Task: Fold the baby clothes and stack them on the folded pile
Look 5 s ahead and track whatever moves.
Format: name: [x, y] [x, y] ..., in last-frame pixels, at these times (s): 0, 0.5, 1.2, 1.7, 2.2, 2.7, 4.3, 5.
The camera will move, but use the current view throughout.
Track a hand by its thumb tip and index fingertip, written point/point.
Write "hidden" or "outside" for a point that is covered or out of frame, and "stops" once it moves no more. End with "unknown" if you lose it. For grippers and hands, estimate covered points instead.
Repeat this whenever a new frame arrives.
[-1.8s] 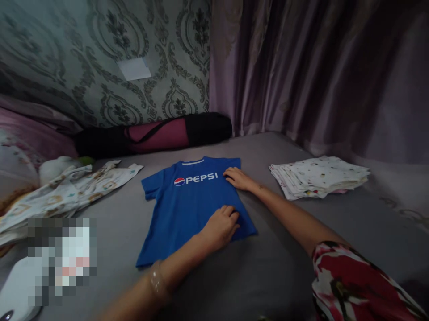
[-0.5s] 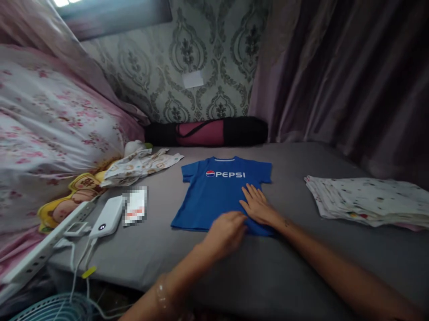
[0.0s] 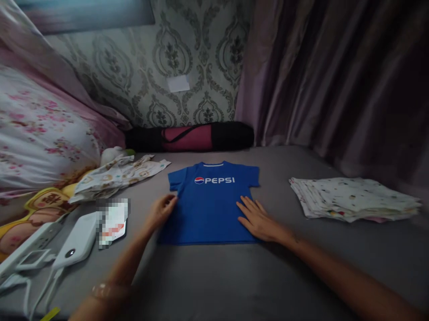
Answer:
right hand: [239, 222]/[236, 205] [249, 252]/[240, 227] [240, 225]/[239, 208] [242, 224]/[240, 209] [241, 229]/[239, 212] [246, 224]/[243, 209] [236, 235]/[228, 232] [235, 163]/[231, 163]

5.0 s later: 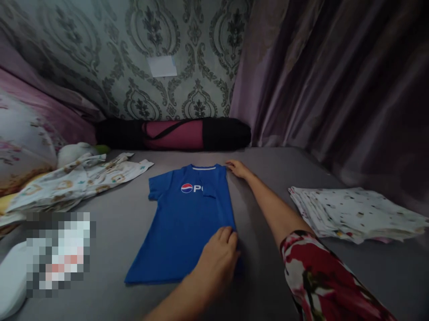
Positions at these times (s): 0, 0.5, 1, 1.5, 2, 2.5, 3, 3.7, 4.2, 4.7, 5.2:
left hand: [237, 251]/[239, 238] [245, 266]/[246, 239] [247, 278]/[241, 254] [237, 270]/[240, 264] [248, 279]/[243, 267] [240, 269]/[238, 241] [241, 276]/[240, 245] [177, 281]/[184, 251] [151, 265]/[153, 247] [137, 259]/[137, 252] [140, 256]/[138, 264]
right hand: [228, 166]/[224, 166] [224, 167]/[223, 169] [224, 167]/[223, 168] [221, 170]/[223, 170] [224, 166]/[227, 168] [205, 176]/[212, 168] [206, 173]/[209, 167] [212, 216]/[215, 198] [208, 248]/[211, 221] [214, 178]/[220, 170] [188, 173]/[189, 172]

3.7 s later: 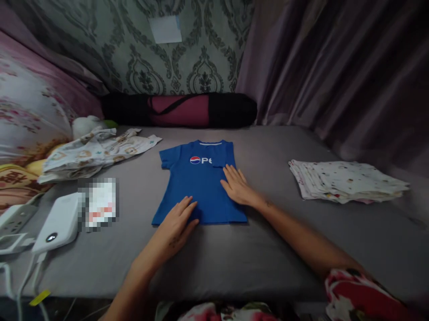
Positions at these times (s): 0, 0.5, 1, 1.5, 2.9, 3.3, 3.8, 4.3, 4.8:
blue Pepsi T-shirt: [202, 182] [202, 182] [206, 183] [205, 186] [212, 183] stops
left hand: [197, 221]/[200, 203] [175, 211]/[174, 200] [163, 207]/[160, 205] [163, 207]/[162, 214] [195, 210]/[198, 209] [198, 208]/[197, 207] [201, 210]/[202, 196] [207, 216]/[205, 195] [200, 214]/[199, 197]
right hand: [221, 180]/[223, 167] [219, 202]/[220, 184] [222, 150]/[227, 144] [198, 145]/[198, 145] unknown

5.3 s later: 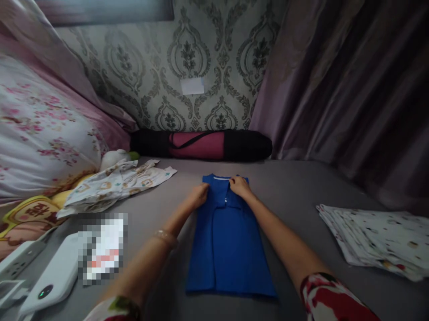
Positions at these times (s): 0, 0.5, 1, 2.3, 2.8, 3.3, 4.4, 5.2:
left hand: [208, 190]/[213, 189] [217, 187]/[213, 179] [219, 189]/[221, 185] [223, 256]/[217, 228] [226, 278]/[219, 242] [213, 253]/[216, 243] [219, 215]/[216, 202] [214, 310]/[220, 277]
right hand: [231, 180]/[230, 181] [229, 181]/[229, 180] [221, 208]/[220, 207] [236, 247]/[238, 223] [237, 281]/[238, 245] [242, 244]/[236, 240] [237, 207]/[241, 194] [262, 305]/[250, 278]

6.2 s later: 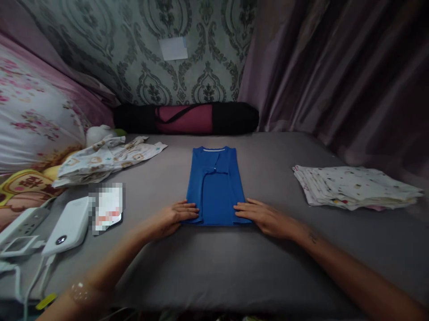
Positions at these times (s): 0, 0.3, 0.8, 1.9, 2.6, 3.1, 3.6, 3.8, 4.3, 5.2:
blue Pepsi T-shirt: [215, 185] [215, 185] [216, 176] stops
left hand: [184, 223]/[201, 217] [188, 214]/[199, 209] [193, 188]/[193, 190] [210, 197]/[210, 183] [173, 179]/[176, 174] [172, 179]/[177, 176] [197, 196]/[201, 184] [201, 203]/[201, 185] [191, 188]/[189, 188] [190, 195]/[186, 202]
right hand: [256, 219]/[234, 215] [249, 213]/[234, 208] [242, 191]/[240, 186] [228, 206]/[219, 191] [213, 206]/[201, 197] [188, 208]/[180, 196] [220, 199]/[214, 184] [221, 200]/[215, 185] [246, 186]/[244, 187] [239, 196]/[242, 202]

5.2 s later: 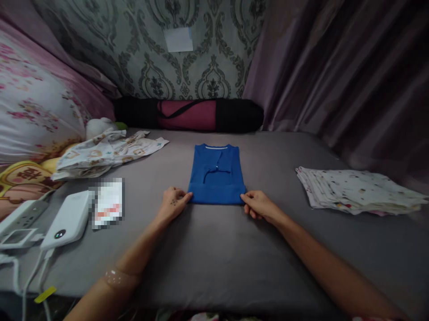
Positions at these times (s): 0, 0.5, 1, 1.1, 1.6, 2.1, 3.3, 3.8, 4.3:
blue Pepsi T-shirt: [217, 175] [217, 175] [218, 175] [217, 174] [217, 174] [218, 170] [221, 194] [220, 186] [220, 186]
left hand: [191, 193]/[187, 200] [194, 189]/[187, 199] [193, 187]/[194, 182] [203, 194]/[207, 185] [211, 207]/[215, 188] [211, 194]/[211, 193] [193, 183]/[196, 184] [198, 174]/[196, 175] [198, 173]/[193, 172]
right hand: [242, 196]/[244, 203] [243, 190]/[245, 198] [243, 192]/[241, 188] [233, 202]/[227, 190] [228, 207]/[220, 192] [238, 197]/[227, 188] [250, 183]/[245, 184] [242, 173]/[244, 176] [245, 171]/[246, 176]

